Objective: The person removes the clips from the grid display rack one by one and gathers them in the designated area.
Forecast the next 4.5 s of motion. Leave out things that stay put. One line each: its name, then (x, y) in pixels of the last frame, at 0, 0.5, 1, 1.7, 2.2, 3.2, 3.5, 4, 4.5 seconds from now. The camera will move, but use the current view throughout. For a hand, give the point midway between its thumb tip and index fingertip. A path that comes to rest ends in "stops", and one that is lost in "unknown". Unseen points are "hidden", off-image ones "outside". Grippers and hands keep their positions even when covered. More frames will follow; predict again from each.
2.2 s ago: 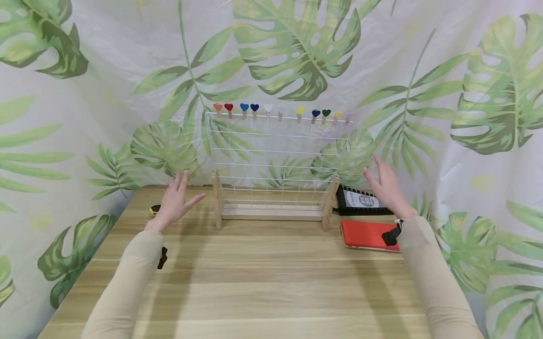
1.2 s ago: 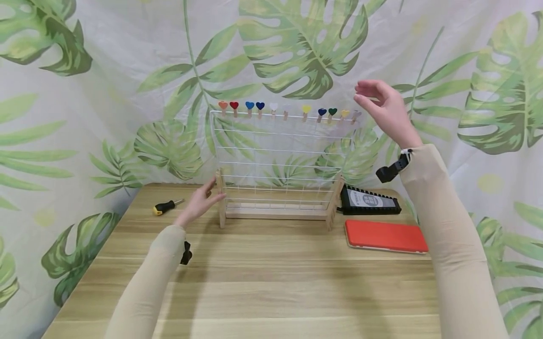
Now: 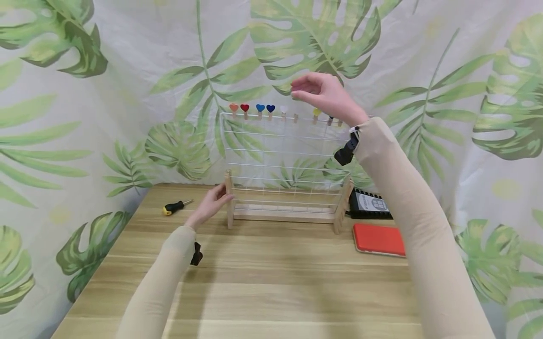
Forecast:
orange heart clip: (234, 110) (234, 110) (234, 110) (234, 110) (233, 108) (244, 127) (249, 156) (252, 201) (252, 231)
right hand: (280, 92) (248, 96) (229, 104) (222, 109) (221, 104) (233, 126) (239, 154) (242, 198) (242, 227)

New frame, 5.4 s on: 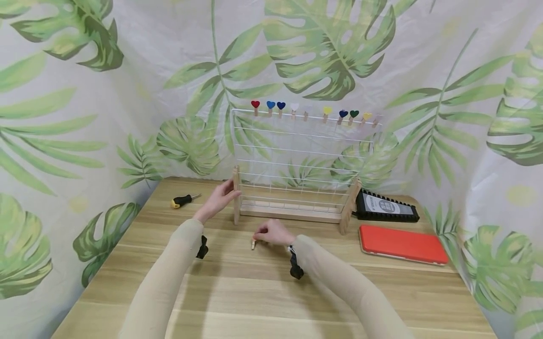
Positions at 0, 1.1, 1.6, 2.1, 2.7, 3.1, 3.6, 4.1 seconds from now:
right hand: (245, 236) (252, 210) (258, 146) (254, 96) (245, 104) stops

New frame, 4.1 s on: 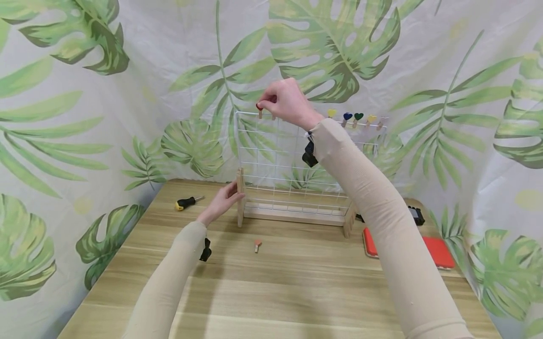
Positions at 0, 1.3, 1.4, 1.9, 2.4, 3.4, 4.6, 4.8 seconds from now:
red heart clip: (260, 110) (269, 181) (271, 192) (272, 232) (270, 243) stops
right hand: (249, 107) (260, 178) (261, 188) (261, 228) (260, 237) (266, 196) (266, 104) (265, 107)

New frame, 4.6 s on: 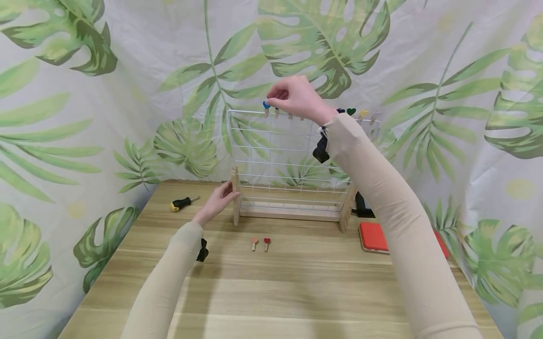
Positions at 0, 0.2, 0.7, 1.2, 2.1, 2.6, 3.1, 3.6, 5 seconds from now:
light blue heart clip: (266, 107) (266, 108) (266, 109) (264, 100) (279, 183) (280, 231) (279, 241) stops
right hand: (257, 102) (256, 105) (256, 105) (255, 96) (269, 179) (270, 226) (269, 236) (268, 237) (277, 97)

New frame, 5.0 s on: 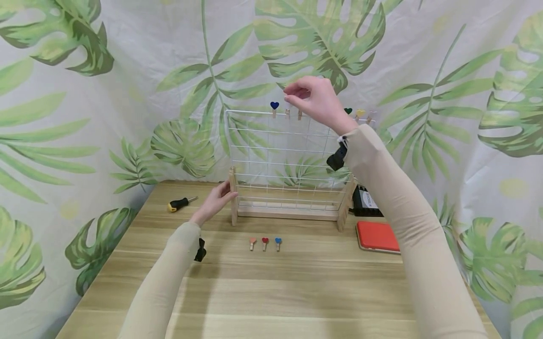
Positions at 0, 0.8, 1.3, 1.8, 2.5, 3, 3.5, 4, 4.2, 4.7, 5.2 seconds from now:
navy blue heart clip: (275, 108) (274, 108) (274, 108) (277, 103) (286, 133) (291, 202) (290, 240) stops
right hand: (275, 97) (264, 106) (263, 104) (269, 100) (277, 131) (282, 199) (280, 234) (279, 237) (280, 235) (285, 157) (283, 96)

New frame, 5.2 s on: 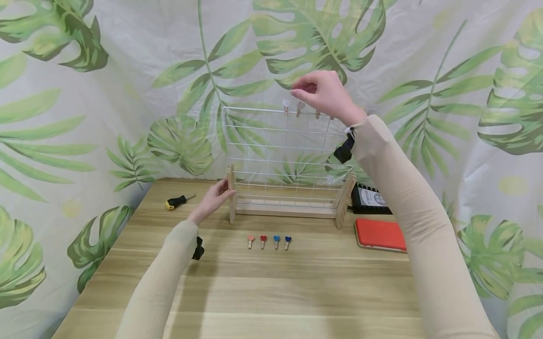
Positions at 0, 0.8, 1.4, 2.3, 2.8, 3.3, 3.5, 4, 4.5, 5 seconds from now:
white heart clip: (286, 106) (286, 107) (287, 97) (301, 225) (300, 242) stops
right hand: (281, 93) (275, 103) (278, 92) (290, 221) (289, 235) (290, 232) (292, 207) (301, 105) (291, 105) (289, 105)

